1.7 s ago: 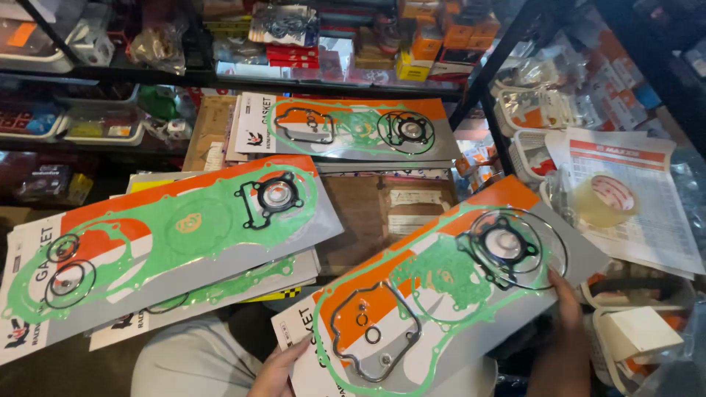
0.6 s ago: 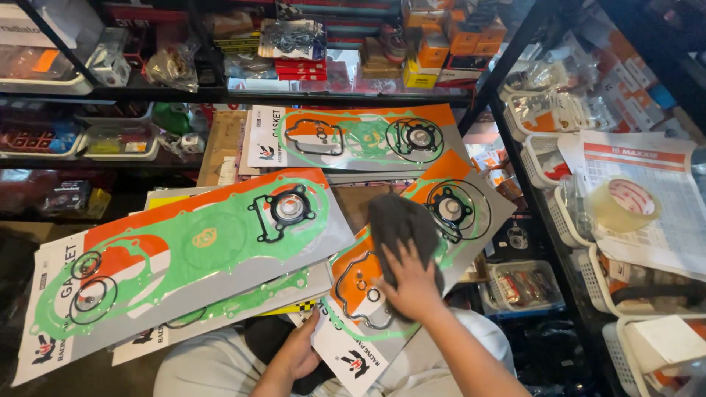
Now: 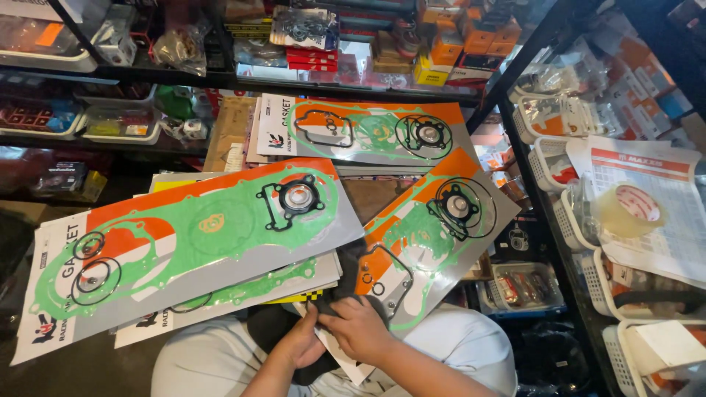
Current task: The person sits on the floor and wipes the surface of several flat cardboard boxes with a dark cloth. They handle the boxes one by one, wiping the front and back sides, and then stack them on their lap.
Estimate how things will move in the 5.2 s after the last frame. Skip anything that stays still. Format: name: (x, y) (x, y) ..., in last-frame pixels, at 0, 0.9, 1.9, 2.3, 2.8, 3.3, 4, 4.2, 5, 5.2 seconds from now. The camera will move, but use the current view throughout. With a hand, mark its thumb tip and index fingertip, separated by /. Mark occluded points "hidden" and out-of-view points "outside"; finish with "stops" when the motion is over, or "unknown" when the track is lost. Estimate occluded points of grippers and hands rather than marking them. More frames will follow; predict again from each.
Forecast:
dark gray cloth: (351, 289) (348, 294) (365, 268) (366, 260) (387, 298) (451, 218) (426, 211) (425, 209) (418, 226) (446, 210)
left hand: (311, 305)/(338, 302) (280, 299)/(335, 299) (320, 294)/(347, 299) (322, 291)/(341, 299) (330, 292)/(339, 308) (328, 289)/(341, 296) (349, 317)/(344, 308) (345, 317)/(344, 308) (334, 319)/(346, 312) (334, 319)/(345, 311)
right hand: (334, 331)/(320, 317) (315, 328)/(309, 302) (325, 312)/(343, 255) (323, 282)/(337, 248) (384, 371)/(372, 305) (435, 236)/(451, 212) (408, 224)/(416, 207) (407, 224)/(415, 207) (395, 238)/(411, 214) (422, 212)/(446, 198)

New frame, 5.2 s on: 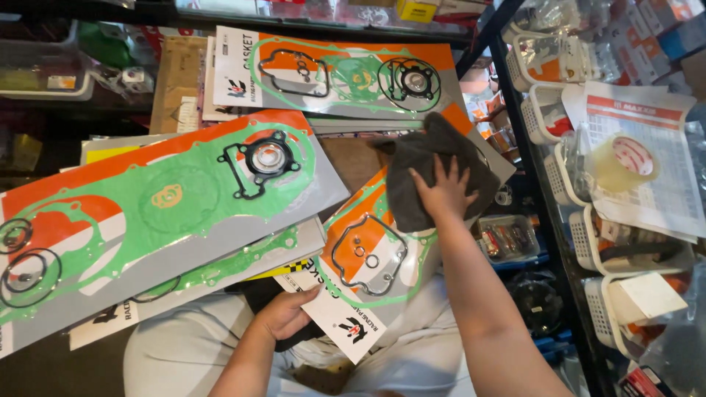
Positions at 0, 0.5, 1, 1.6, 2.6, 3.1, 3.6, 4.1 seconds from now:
dark gray cloth: (436, 173) (425, 193) (383, 254) (432, 179) (416, 177) (427, 206) (439, 184) (382, 237)
left hand: (314, 293)/(326, 283) (313, 286)/(328, 281) (310, 288)/(327, 279) (304, 284)/(320, 274) (301, 288)/(316, 275) (296, 274)/(315, 270) (293, 277)/(313, 274) (290, 271)/(310, 269)
right hand: (410, 175)/(435, 158) (394, 217)/(412, 190) (358, 269)/(367, 230) (425, 153)/(447, 135) (396, 160)/(415, 142) (414, 197)/(435, 172) (436, 163)/(452, 151) (371, 247)/(362, 223)

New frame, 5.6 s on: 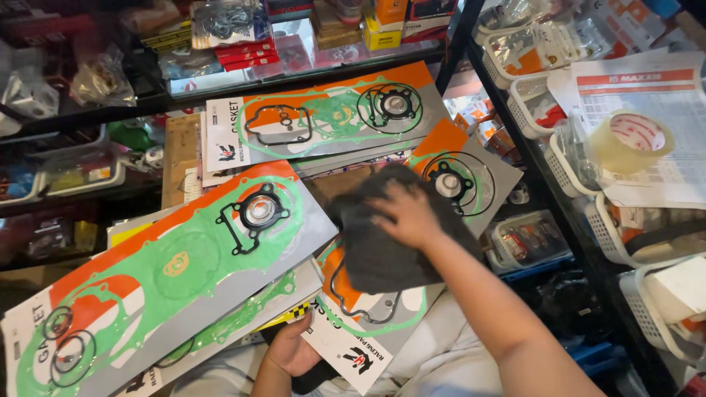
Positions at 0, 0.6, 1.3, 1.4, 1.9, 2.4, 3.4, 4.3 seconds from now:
orange and white cardboard gasket pack: (404, 245) (400, 244) (413, 239) (411, 238) (402, 237) (402, 237) (408, 251) (419, 232)
dark gray cloth: (397, 229) (447, 180) (414, 241) (427, 218) (431, 212) (427, 207) (439, 235) (469, 219)
left hand: (308, 316)/(330, 308) (310, 314)/(329, 303) (316, 315)/(338, 305) (314, 316)/(337, 307) (310, 311)/(332, 306) (308, 308)/(332, 300) (364, 358)/(362, 338) (390, 345)/(406, 324)
right hand: (378, 220)/(375, 198) (441, 161)/(461, 146) (405, 223)/(421, 198) (419, 200)/(439, 178) (422, 185)/(442, 167) (415, 182)/(433, 166) (475, 214)/(467, 208) (496, 215)/(496, 204)

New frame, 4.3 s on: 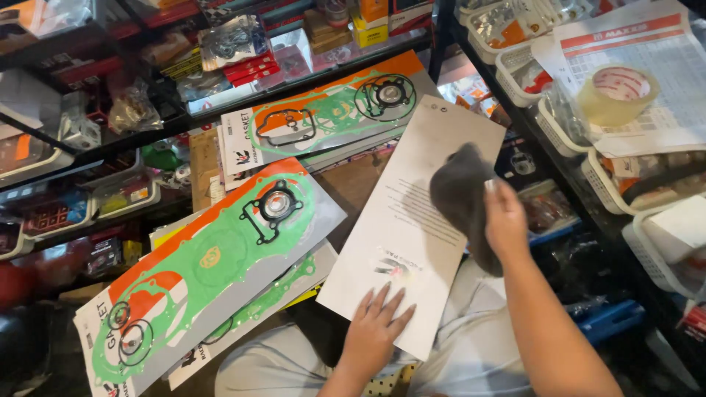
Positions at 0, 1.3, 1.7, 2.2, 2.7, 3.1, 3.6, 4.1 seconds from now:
orange and white cardboard gasket pack: (417, 221) (435, 209) (436, 208) (434, 214) (438, 210) (430, 211) stops
dark gray cloth: (466, 203) (403, 268) (409, 265) (486, 162) (409, 248) (444, 175) (469, 148) (468, 145)
left hand: (400, 327)/(414, 307) (367, 312)/(354, 282) (369, 311)/(363, 282) (366, 313)/(367, 278) (363, 315)/(364, 279) stops
right hand: (490, 195)/(490, 185) (346, 278)/(341, 253) (349, 281)/(356, 272) (463, 166)/(476, 149) (354, 254)/(350, 236) (412, 169)/(415, 153) (439, 128)/(452, 119) (439, 130)/(450, 123)

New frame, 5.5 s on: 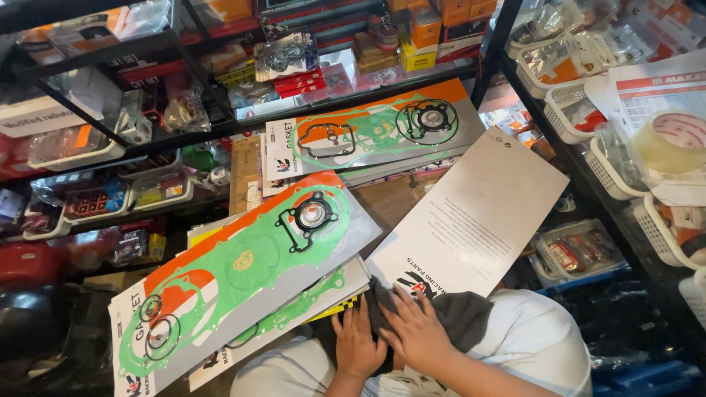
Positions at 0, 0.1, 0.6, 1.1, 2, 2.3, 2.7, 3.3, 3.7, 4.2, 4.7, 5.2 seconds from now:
orange and white cardboard gasket pack: (463, 237) (464, 242) (460, 247) (459, 247) (456, 243) (455, 242) (455, 240) (449, 242) stops
dark gray cloth: (436, 315) (437, 303) (488, 209) (470, 228) (420, 291) (422, 278) (420, 264) (439, 233) (407, 273) (430, 221) (426, 247) (422, 244)
left hand: (383, 335)/(362, 300) (386, 334)/(364, 300) (387, 337)/(375, 301) (382, 332)/(382, 304) (379, 324)/(375, 317) (379, 324)/(379, 308) (381, 324)/(380, 308) (377, 327)/(379, 305) (384, 327)/(368, 299) (383, 326)/(380, 304) stops
right hand: (383, 329)/(383, 302) (390, 307)/(392, 277) (462, 201)/(475, 185) (427, 214)/(436, 200) (364, 287)/(366, 273) (374, 277)/(372, 260) (386, 276)/(373, 263) (431, 256)/(436, 220) (389, 334)/(382, 272) (430, 246)/(431, 214) (424, 289)/(415, 236) (421, 272)/(418, 236)

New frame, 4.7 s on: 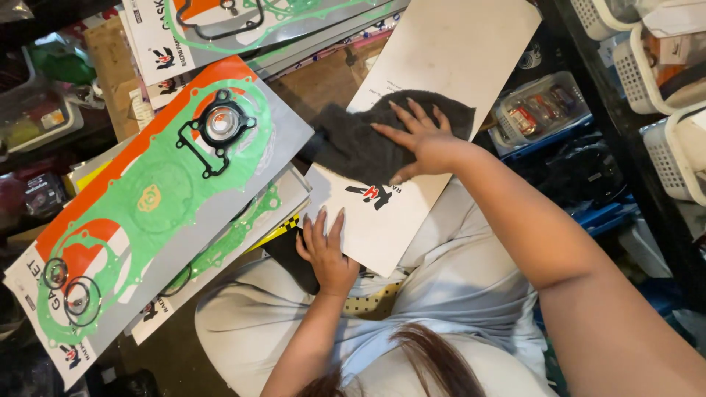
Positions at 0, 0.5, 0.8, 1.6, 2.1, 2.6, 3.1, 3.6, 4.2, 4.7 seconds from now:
orange and white cardboard gasket pack: (417, 119) (416, 119) (421, 119) (423, 145) (432, 144) (420, 140) (432, 137) stops
dark gray cloth: (388, 137) (384, 133) (384, 143) (387, 105) (404, 104) (420, 67) (416, 83) (412, 125) (471, 45) (476, 32)
left hand: (352, 233)/(346, 213) (355, 231)/(345, 214) (355, 234)/(346, 215) (348, 258)/(357, 225) (396, 192)/(393, 170) (390, 178)/(378, 146) (396, 177)/(383, 146) (392, 177)/(378, 152) (395, 178)/(381, 145) (394, 177)/(380, 140)
right hand: (391, 185)/(374, 125) (386, 167)/(379, 124) (388, 186)/(373, 135) (372, 126)/(374, 93) (390, 121)/(392, 92) (409, 84)/(427, 49) (402, 105)/(416, 72) (394, 156)/(397, 115) (439, 39)/(458, 8) (447, 22)/outside

